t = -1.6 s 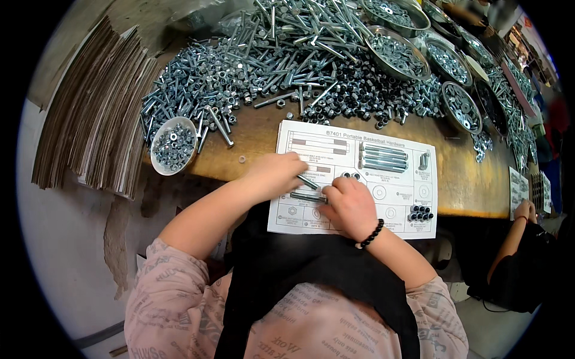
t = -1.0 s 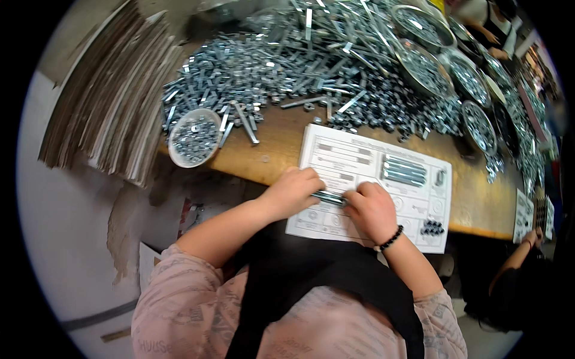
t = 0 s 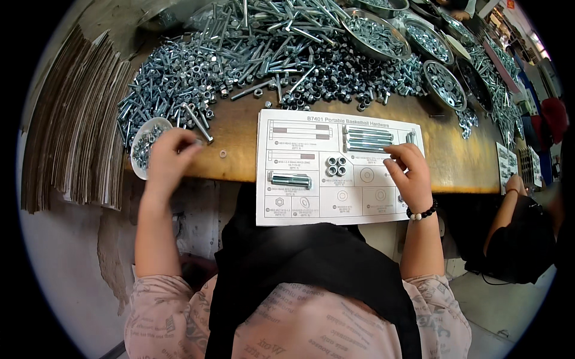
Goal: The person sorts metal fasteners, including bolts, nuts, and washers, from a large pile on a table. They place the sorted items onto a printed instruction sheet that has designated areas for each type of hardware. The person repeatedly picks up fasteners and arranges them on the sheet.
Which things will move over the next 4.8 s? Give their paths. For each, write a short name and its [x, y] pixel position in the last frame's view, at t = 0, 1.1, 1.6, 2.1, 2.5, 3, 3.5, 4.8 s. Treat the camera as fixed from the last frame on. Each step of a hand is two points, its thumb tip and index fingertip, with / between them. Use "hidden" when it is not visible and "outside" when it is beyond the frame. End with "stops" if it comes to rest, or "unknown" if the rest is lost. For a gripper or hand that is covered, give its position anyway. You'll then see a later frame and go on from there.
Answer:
small silver nut: [198, 142] [279, 204] stops
stack of silver washers: hidden hidden hidden hidden hidden [380, 39] [375, 43] [316, 127]
left hand: [197, 150]/[195, 139] [251, 145]/[250, 139] unknown
right hand: [386, 164]/[387, 151] [403, 89]/[402, 83] [376, 44]/[369, 39] [374, 45]/[373, 38] [381, 39]/[379, 39] [381, 42]/[378, 32] [379, 44]/[379, 41] [333, 113]/[317, 111]

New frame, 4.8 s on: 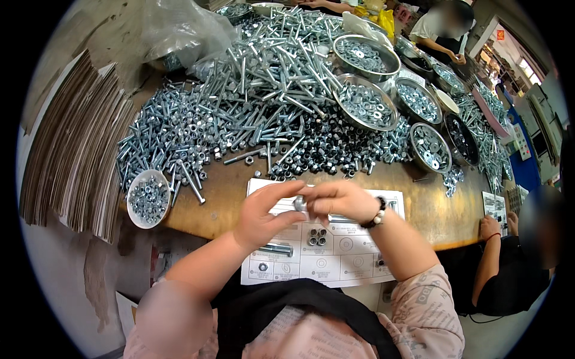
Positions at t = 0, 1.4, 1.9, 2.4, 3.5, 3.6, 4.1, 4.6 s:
printed hardware sheet: [323, 235] [323, 235] [323, 235] [323, 235] [323, 235] [326, 235] [329, 236] [349, 236]
stack of silver washers: [299, 204] [353, 228] [361, 258] hidden [362, 260] stops
large flat washer: hidden hidden hidden [427, 153] [394, 237] stops
left hand: [298, 214]/[302, 185] [341, 232]/[351, 218] [351, 261]/[358, 252] [352, 264]/[358, 261] [246, 225]/[248, 205] [239, 234]/[240, 215] [238, 220]/[243, 206] [259, 218]/[265, 208]
right hand: [315, 194]/[302, 188] [355, 226]/[345, 226] [428, 192]/[427, 185] [424, 159]/[425, 154] [405, 239]/[408, 234] [407, 256]/[409, 250] [405, 264]/[406, 253] [419, 262]/[418, 253]

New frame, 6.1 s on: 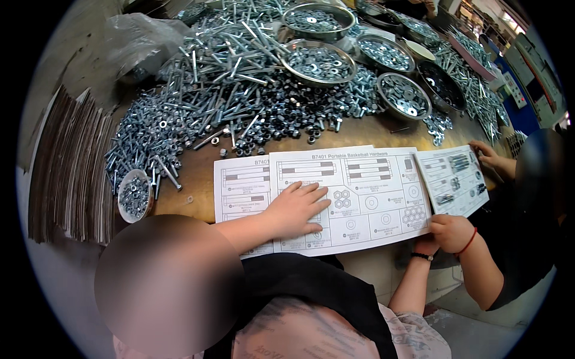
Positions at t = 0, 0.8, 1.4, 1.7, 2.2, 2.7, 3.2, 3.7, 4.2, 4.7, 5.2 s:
printed hardware sheet: [350, 199] [287, 201] [282, 201] stops
pair of black lock nuts: hidden hidden hidden [261, 146] [260, 147] [336, 219] [340, 224] stops
pair of black lock nuts: hidden hidden hidden [310, 139] [340, 153] [355, 220] stops
pair of black lock nuts: hidden hidden hidden hidden hidden hidden hidden [267, 143] [287, 142] [283, 136] [337, 184]
black lock nut: hidden hidden hidden hidden hidden hidden hidden [304, 134] [310, 130] [311, 134] [360, 203]
left hand: [317, 228]/[328, 200] [243, 228]/[245, 201] [250, 156]/[251, 143] [257, 154]/[258, 147] [254, 149]/[254, 143] [331, 223]/[332, 217] [327, 215]/[337, 208] [269, 152]/[262, 143] [282, 147]/[287, 139] [279, 146]/[281, 143] [328, 187]/[334, 178]
right hand: [436, 222]/[427, 215] [383, 221]/[382, 213] [330, 151]/[327, 141] [317, 144]/[310, 137] [343, 161]/[339, 150] [358, 226]/[355, 217] [362, 217]/[360, 204] [302, 140]/[308, 134] [314, 131]/[311, 129] [314, 140]/[312, 134] [362, 208]/[359, 201]

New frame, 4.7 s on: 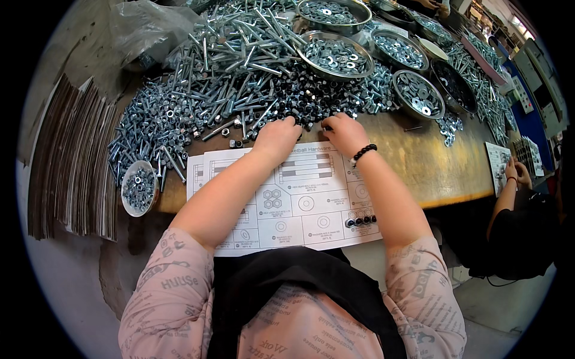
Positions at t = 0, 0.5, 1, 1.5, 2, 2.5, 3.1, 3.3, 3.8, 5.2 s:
pair of black lock nuts: [297, 128] [352, 180] [356, 210] [355, 212] [355, 212] [355, 212] [355, 212] [355, 212] [355, 212] hidden
black lock nut: [326, 128] [373, 201] [370, 208] [368, 210] [368, 210] [368, 210] [368, 210] [368, 210] [368, 210] hidden
short silver bolts: hidden hidden hidden hidden [372, 105] [372, 120] [352, 161] [354, 160] [355, 155] hidden
left hand: [292, 138]/[295, 136] [342, 183]/[348, 173] [348, 209]/[359, 205] [342, 198]/[351, 194] [322, 170]/[328, 166] [324, 169]/[330, 160] [348, 169]/[347, 156] [349, 170]/[350, 159] [343, 168]/[355, 159] [215, 137]/[216, 135]
right hand: [328, 134]/[326, 128] [374, 206]/[371, 198] [374, 207]/[370, 202] [383, 185]/[381, 179] [367, 109]/[375, 104] [369, 125]/[371, 119] [358, 158]/[357, 154] [360, 155]/[359, 151] [361, 151]/[359, 148] [248, 112]/[246, 109]

